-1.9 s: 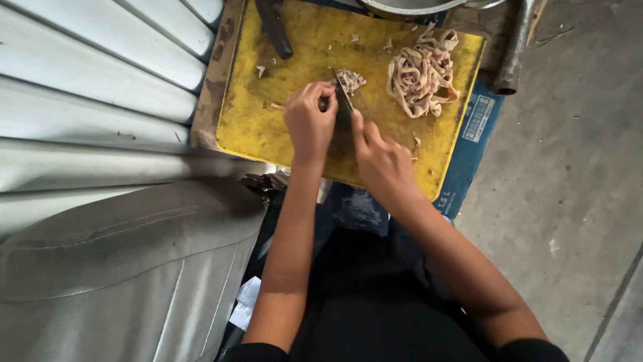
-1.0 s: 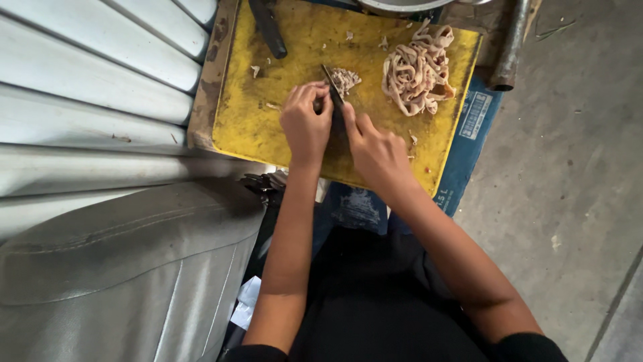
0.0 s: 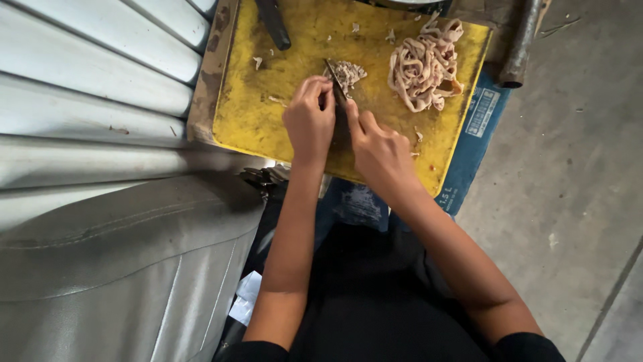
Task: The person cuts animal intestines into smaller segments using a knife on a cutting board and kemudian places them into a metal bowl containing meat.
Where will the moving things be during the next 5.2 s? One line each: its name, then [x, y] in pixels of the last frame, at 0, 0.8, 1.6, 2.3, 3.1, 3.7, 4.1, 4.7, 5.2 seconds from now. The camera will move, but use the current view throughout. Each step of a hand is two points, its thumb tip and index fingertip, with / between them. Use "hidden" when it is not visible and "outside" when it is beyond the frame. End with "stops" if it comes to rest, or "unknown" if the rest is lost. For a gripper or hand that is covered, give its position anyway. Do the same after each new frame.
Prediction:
small kitchen knife: [339, 86] [367, 104] [357, 97] [355, 102] [354, 86] [353, 81] [352, 82] [358, 85] [350, 77]
small portion of intestine: [328, 77] [333, 89] [339, 86] [336, 90] [341, 77] [341, 66] stops
left hand: [328, 89]/[326, 87] [333, 86]/[322, 73] [336, 95]/[337, 91] [332, 103]/[334, 89] [335, 88]/[334, 81] [337, 77]/[337, 71] stops
right hand: [368, 142]/[354, 99] [384, 155]/[383, 116] [378, 146]/[370, 109] [386, 152]/[370, 113] [385, 140]/[369, 98] [376, 137]/[365, 92] [375, 143]/[364, 96] [380, 140]/[371, 101] [379, 136]/[361, 91]

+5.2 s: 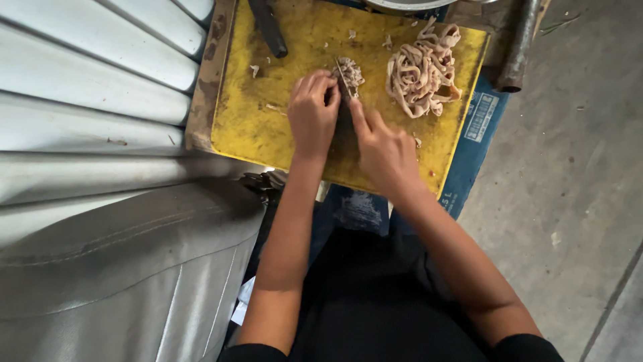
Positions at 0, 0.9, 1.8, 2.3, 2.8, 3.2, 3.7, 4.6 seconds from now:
small kitchen knife: [346, 85] [350, 95] [351, 100] [344, 88] [348, 98] [343, 85] [350, 99] [337, 77]
right hand: [376, 144]/[357, 100] [378, 154]/[363, 109] [375, 156]/[365, 113] [369, 143]/[356, 100] [370, 151]/[361, 111] [368, 141]/[353, 98] [366, 151]/[361, 113] [365, 134]/[348, 88]

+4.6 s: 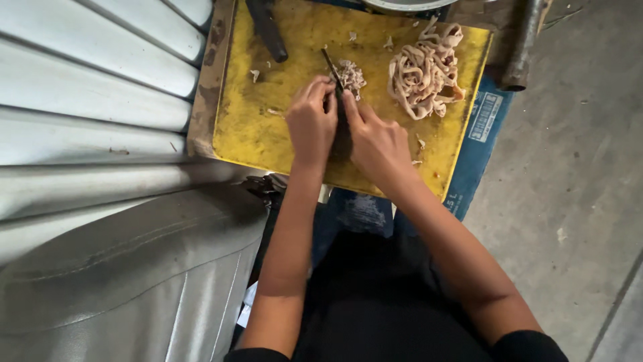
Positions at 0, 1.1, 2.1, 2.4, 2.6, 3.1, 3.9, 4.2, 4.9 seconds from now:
small kitchen knife: [337, 77] [343, 97] [339, 83] [350, 97] [349, 92] [343, 91] [349, 99] [347, 102] [347, 104]
right hand: [365, 135]/[348, 89] [371, 156]/[357, 111] [364, 142]/[351, 98] [371, 146]/[365, 107] [364, 145]/[362, 104] [360, 142]/[357, 103] [365, 150]/[362, 113] [364, 152]/[359, 115] [371, 162]/[360, 120]

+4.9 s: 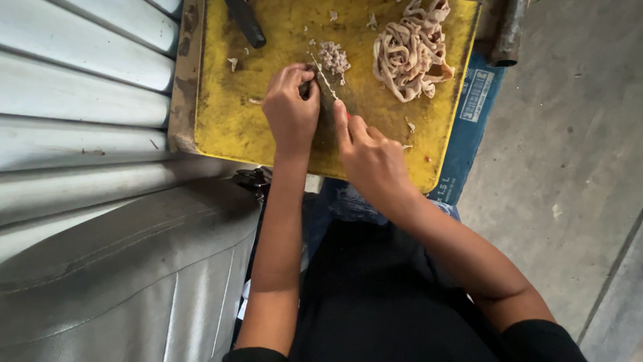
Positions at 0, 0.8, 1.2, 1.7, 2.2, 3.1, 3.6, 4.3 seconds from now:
small kitchen knife: [328, 85] [325, 83] [326, 84] [331, 85] [320, 74] [329, 85] [315, 71] [323, 94]
right hand: [358, 145]/[342, 101] [359, 143]/[341, 97] [363, 144]/[344, 98] [354, 141]/[347, 101] [347, 126]/[334, 85] [355, 141]/[344, 99] [351, 127]/[333, 80] [357, 149]/[338, 107]

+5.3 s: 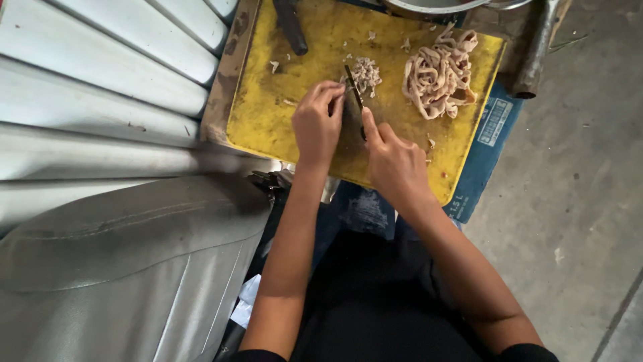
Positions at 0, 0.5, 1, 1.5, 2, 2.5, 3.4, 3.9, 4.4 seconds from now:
right hand: [371, 146]/[367, 109] [375, 145]/[363, 104] [372, 152]/[368, 114] [381, 157]/[367, 116] [383, 162]/[371, 121] [379, 137]/[372, 98] [384, 162]/[369, 123] [385, 154]/[374, 113] [380, 154]/[368, 118]

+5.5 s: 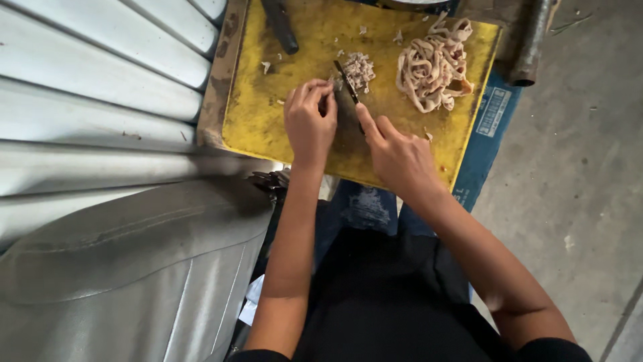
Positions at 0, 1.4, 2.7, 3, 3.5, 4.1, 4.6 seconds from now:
left hand: [330, 95]/[329, 91] [331, 86]/[329, 86] [331, 85]/[329, 86] [330, 86]/[329, 84] [330, 84]/[330, 83] [329, 80]/[331, 73] [328, 79]/[329, 74]
right hand: [372, 140]/[361, 104] [382, 151]/[365, 105] [371, 146]/[361, 107] [373, 143]/[358, 102] [380, 159]/[367, 118] [374, 144]/[366, 104] [366, 137]/[363, 99]

